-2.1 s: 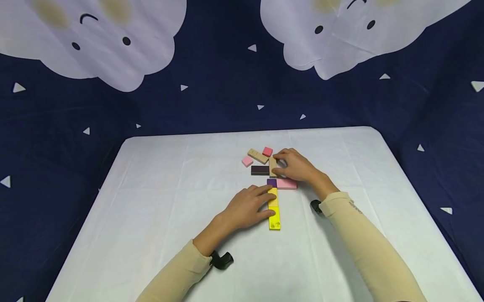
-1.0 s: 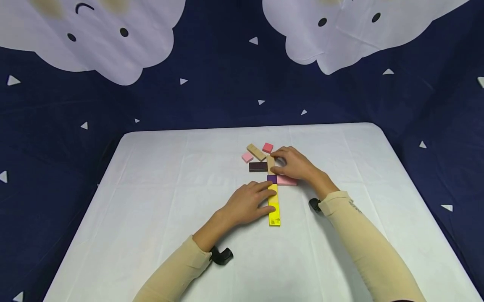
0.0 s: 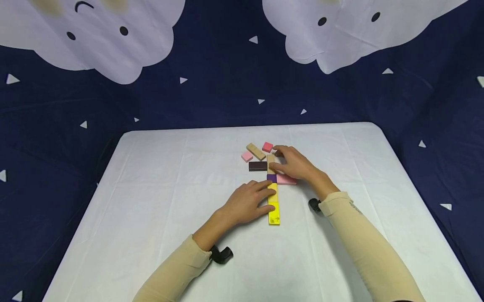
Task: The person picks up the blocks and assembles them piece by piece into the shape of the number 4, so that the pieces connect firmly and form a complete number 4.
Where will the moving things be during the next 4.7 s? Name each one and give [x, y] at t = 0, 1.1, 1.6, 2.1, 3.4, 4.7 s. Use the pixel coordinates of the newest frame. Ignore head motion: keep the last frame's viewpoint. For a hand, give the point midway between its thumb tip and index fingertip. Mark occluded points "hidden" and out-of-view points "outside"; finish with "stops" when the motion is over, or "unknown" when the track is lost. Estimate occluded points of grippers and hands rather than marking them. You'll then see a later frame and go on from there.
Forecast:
left hand: [276, 201] [275, 200] [275, 201] [275, 201] [275, 200] [261, 168]
right hand: [273, 157] [276, 183] [275, 193] [275, 196] stops

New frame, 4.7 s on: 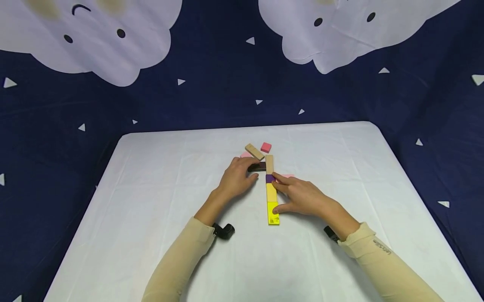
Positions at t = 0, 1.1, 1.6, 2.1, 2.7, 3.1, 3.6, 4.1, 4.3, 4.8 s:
dark brown rectangular block: [257, 166] [254, 169] [256, 177] stops
left hand: [259, 168] [252, 168] [254, 177] [255, 179] [256, 176] [252, 166] [246, 158] [247, 157] [247, 158] [245, 162]

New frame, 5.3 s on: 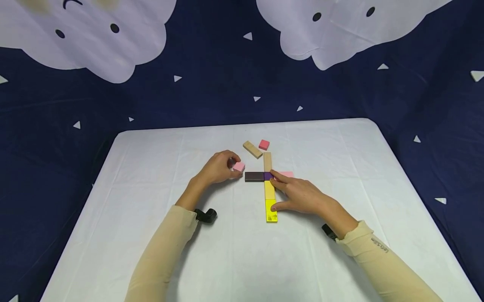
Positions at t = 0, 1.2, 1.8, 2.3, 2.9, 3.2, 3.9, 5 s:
light pink square block: [239, 167] [238, 176] stops
long natural wood block: [253, 149] [253, 149] [253, 149] [253, 149] [253, 149] [253, 149] [250, 145] [243, 156]
left hand: [241, 168] [241, 179] [243, 179] [246, 160] [251, 148] [253, 150] [251, 146] [244, 157]

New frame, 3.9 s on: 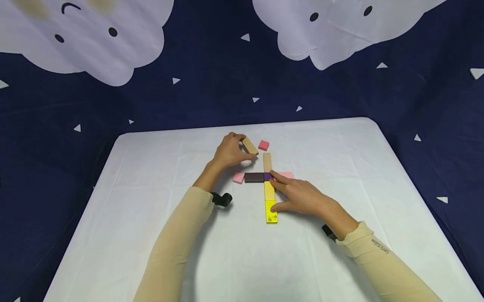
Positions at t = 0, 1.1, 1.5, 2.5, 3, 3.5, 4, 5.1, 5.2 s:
long natural wood block: [249, 146] [242, 157] [242, 158] [242, 159] [243, 160] stops
left hand: [250, 147] [243, 158] stops

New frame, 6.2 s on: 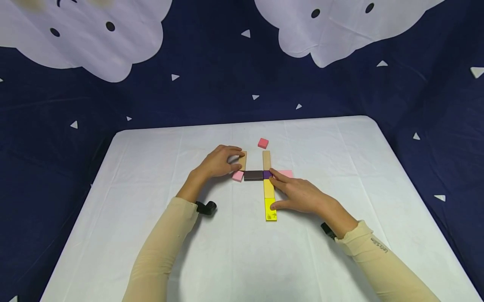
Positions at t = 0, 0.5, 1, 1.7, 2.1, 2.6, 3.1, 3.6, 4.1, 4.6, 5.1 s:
left hand: [243, 161] [244, 162] [244, 166] [244, 164] [250, 170] [268, 187] [266, 186] [267, 186] [245, 162] stops

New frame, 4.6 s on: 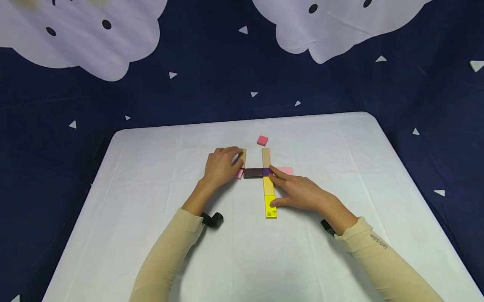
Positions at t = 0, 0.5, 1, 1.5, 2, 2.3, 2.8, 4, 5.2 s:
left hand: [242, 154] [243, 157] [243, 157] [245, 161] [247, 163] [247, 163] [244, 160] [243, 168] [263, 190]

